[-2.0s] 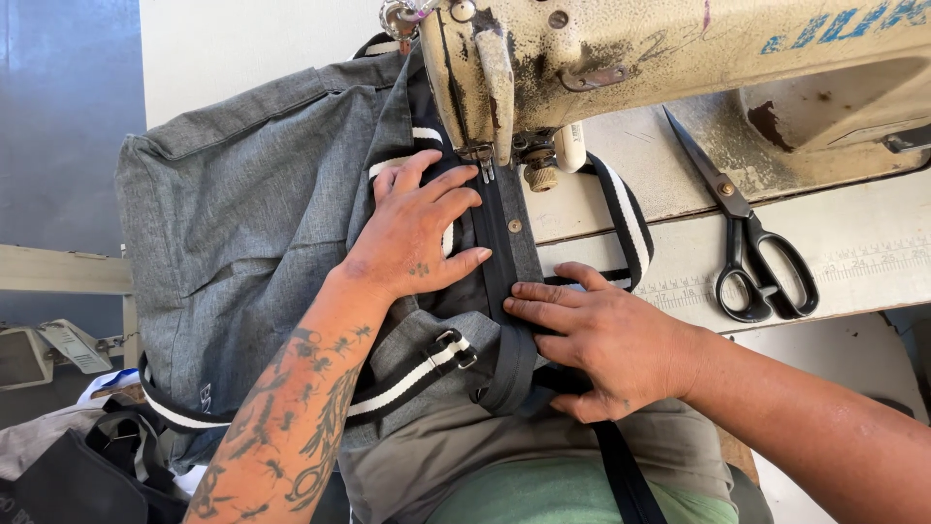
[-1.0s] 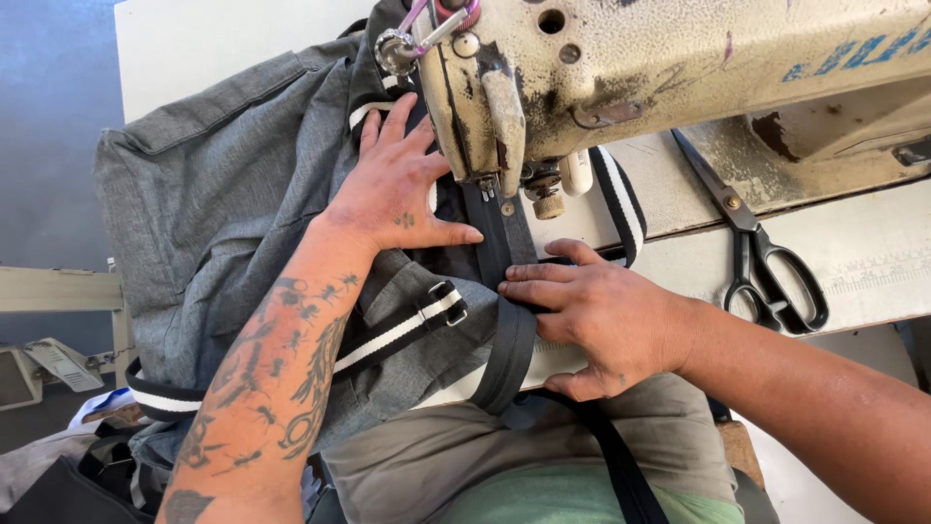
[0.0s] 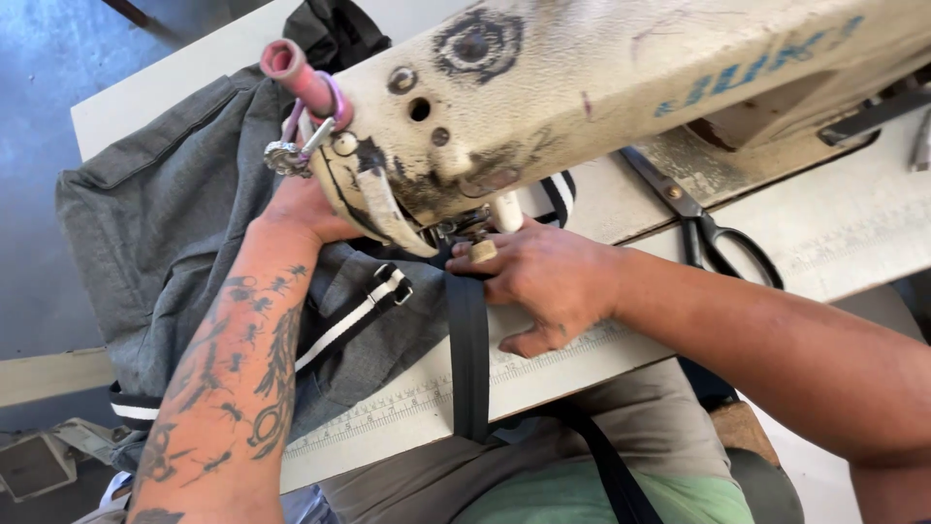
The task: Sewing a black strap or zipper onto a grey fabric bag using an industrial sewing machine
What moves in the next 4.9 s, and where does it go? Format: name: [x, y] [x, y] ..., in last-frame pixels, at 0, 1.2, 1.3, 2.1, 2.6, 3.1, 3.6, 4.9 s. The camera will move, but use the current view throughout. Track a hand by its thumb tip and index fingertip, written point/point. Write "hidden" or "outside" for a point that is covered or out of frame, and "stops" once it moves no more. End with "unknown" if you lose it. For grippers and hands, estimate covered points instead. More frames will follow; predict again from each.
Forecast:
grey fabric bag with striped straps: [211, 240] [299, 353] [298, 357] [296, 354] [296, 354] [297, 354] [298, 353] [274, 332]
long black zipper tape: [467, 342] [512, 377] [512, 382] [520, 384] [528, 389] [527, 390] [528, 394] [514, 365]
left hand: [414, 205]/[417, 120] [485, 433]/[494, 391] [489, 429]/[496, 388] [491, 432]/[500, 387] [492, 430]/[502, 394] [492, 433]/[501, 398] [490, 434]/[501, 398] [451, 277]/[406, 266]
right hand: [508, 352]/[481, 301] [560, 427]/[518, 365] [563, 434]/[517, 372] [551, 452]/[505, 390] [546, 449]/[505, 391] [550, 452]/[513, 398] [552, 454]/[512, 398] unknown

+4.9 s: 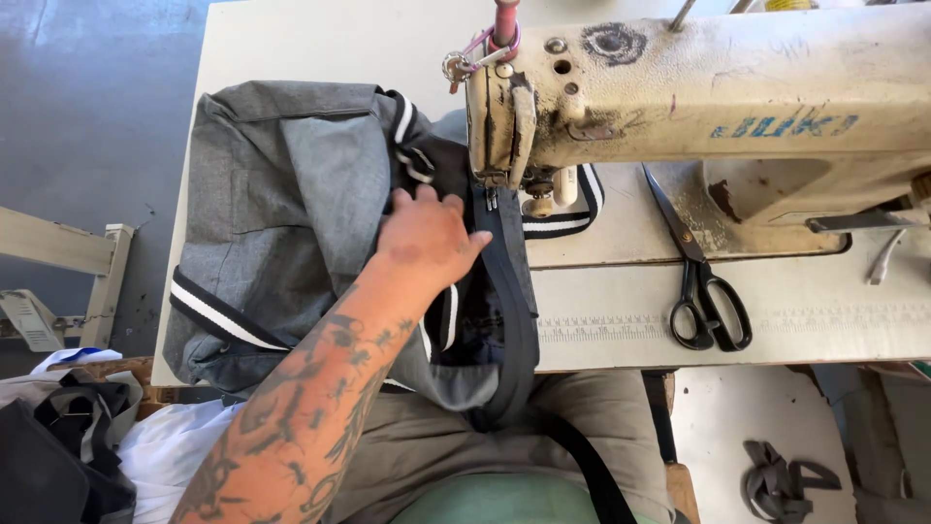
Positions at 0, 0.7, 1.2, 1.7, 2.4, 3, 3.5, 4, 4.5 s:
grey fabric bag with striped straps: [327, 233] [318, 245] [239, 312] [230, 316] [230, 317] [245, 284] [235, 300] [235, 293] [217, 346]
black-handled scissors: [695, 265] [695, 265] [684, 268] [636, 301] [394, 351] [452, 295] [441, 299] [425, 290] [708, 269]
long black zipper tape: [516, 335] [497, 334] [438, 358] [446, 357] [447, 360] [438, 366] [425, 364] [424, 365] [405, 365]
left hand: [491, 241]/[454, 223] [491, 233]/[459, 175] [365, 263]/[349, 234] [369, 268]/[360, 234] [355, 266]/[372, 233] [378, 243]/[381, 245] [366, 261]/[369, 258] [361, 264]/[367, 258] [302, 271]/[308, 253]

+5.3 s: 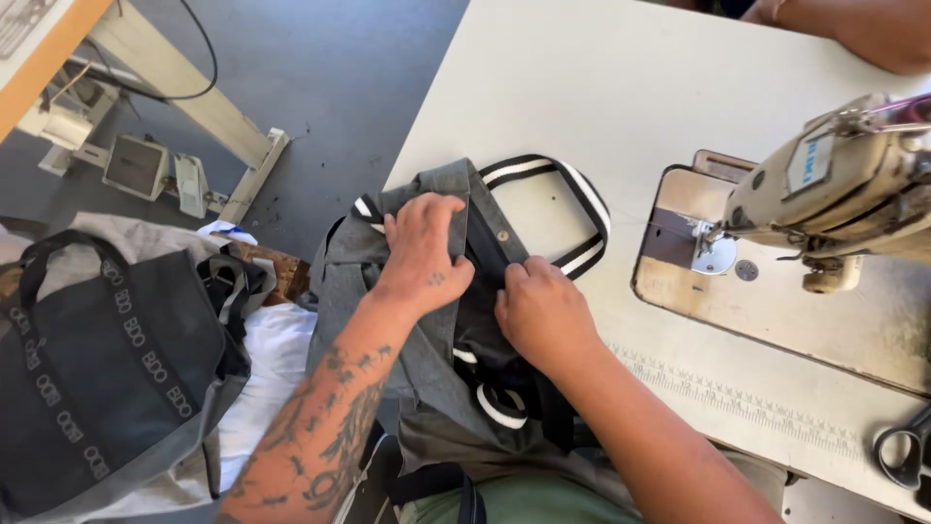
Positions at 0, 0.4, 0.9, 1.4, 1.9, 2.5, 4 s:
grey fabric bag with striped straps: [429, 335] [426, 319] [422, 314] [420, 316] [428, 329] [451, 314] [454, 378]
long black zipper tape: [547, 393] [579, 357] [575, 353] [575, 357] [552, 363] [541, 406] [391, 288]
left hand: [459, 256]/[462, 202] [475, 220]/[473, 207] [492, 207]/[483, 205] [443, 190]/[467, 178] [475, 240]/[465, 225] [547, 381]/[536, 319] [314, 265]/[288, 188]
right hand: [504, 292]/[519, 285] [543, 274]/[535, 246] [510, 271]/[528, 265] [523, 269]/[521, 277] [530, 291]/[520, 286] [577, 383]/[599, 351] [507, 262]/[519, 274]

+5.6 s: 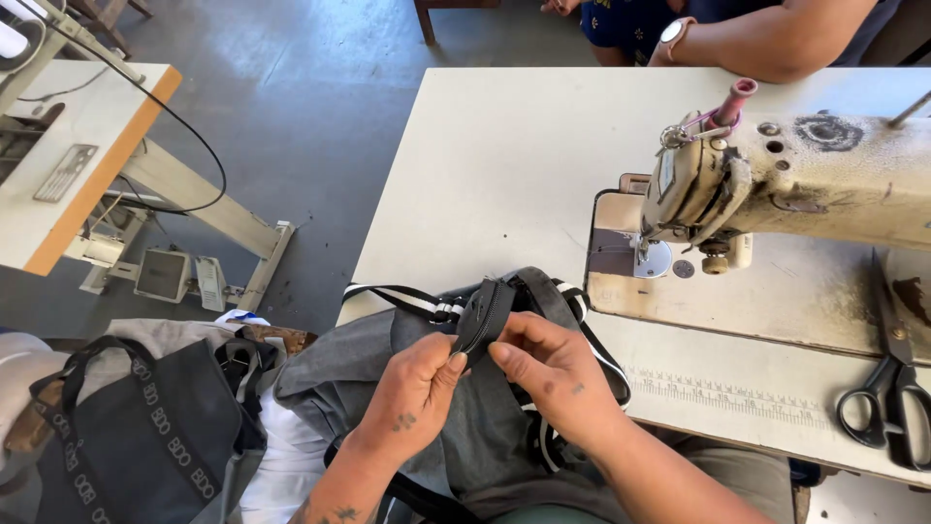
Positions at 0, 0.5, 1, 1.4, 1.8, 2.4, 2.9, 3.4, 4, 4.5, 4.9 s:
grey fabric bag with striped straps: [458, 408] [458, 408] [458, 408] [437, 373] [429, 364] [444, 388] [444, 382] [462, 403] [482, 405] [483, 404] [498, 407]
long black zipper tape: [483, 320] outside [573, 497] stops
left hand: [462, 362]/[460, 372] outside [503, 296]/[490, 250] [569, 388]/[537, 316] [572, 393]/[532, 313] [503, 324]/[471, 305] [416, 378]/[425, 387] [473, 405]/[449, 385] [467, 384]/[456, 368] [461, 377]/[448, 367] [453, 382]/[439, 362]
right hand: [498, 348]/[488, 345] [881, 509]/[855, 485] unknown

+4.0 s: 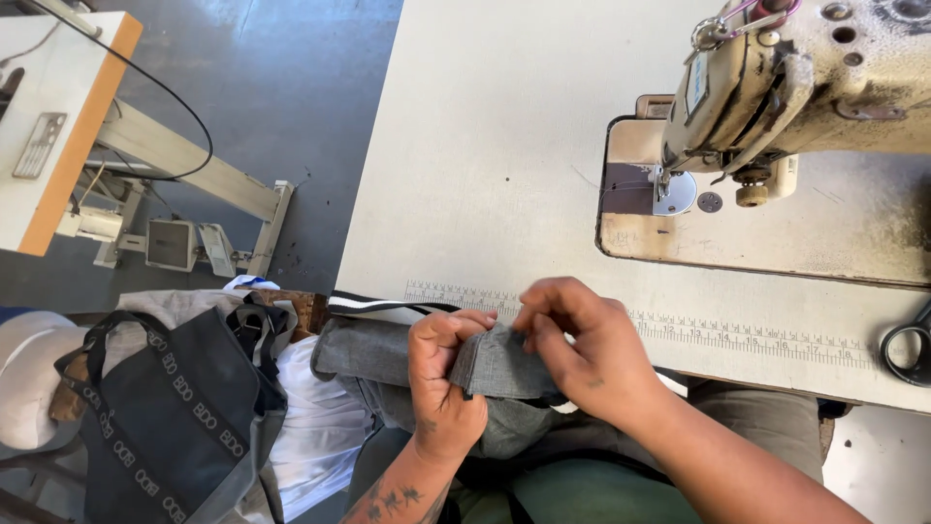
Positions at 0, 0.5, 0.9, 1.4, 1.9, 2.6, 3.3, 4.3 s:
grey fabric bag with striped straps: [487, 378] [489, 378] [508, 376] [498, 368] [494, 377] [493, 404] [485, 388] [328, 298]
left hand: [474, 349]/[461, 334] [467, 342]/[452, 333] [460, 346]/[442, 328] [440, 314]/[427, 299] [452, 320]/[437, 307] [449, 322]/[431, 309] [438, 326]/[426, 309] unknown
right hand: [529, 326]/[519, 318] [606, 312]/[596, 328] [598, 352]/[593, 326] [609, 290]/[604, 304] [631, 271]/[613, 300] [675, 281]/[654, 307] [733, 375]/[751, 368] [499, 421]/[461, 404]

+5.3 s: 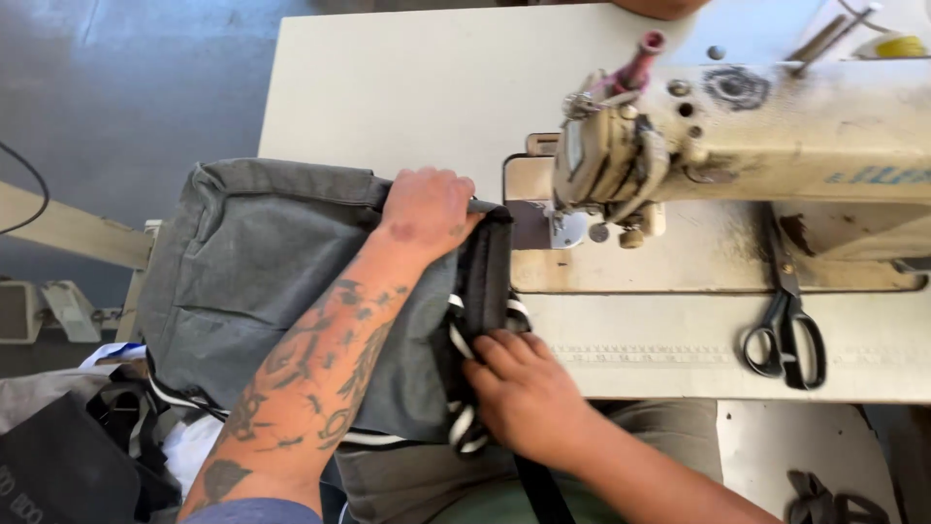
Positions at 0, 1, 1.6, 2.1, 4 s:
grey fabric bag with striped straps: [320, 298] [380, 322] [389, 299] [387, 285] [330, 332]
long black zipper tape: [538, 488] [576, 494] [576, 459] [577, 449] hidden
left hand: [480, 216]/[462, 199] [502, 212]/[494, 192] [538, 187]/[519, 185] [537, 303]/[547, 263] unknown
right hand: [474, 386]/[464, 364] [548, 340]/[517, 289] [573, 321]/[549, 279] [575, 322]/[560, 272] [390, 229]/[360, 207]

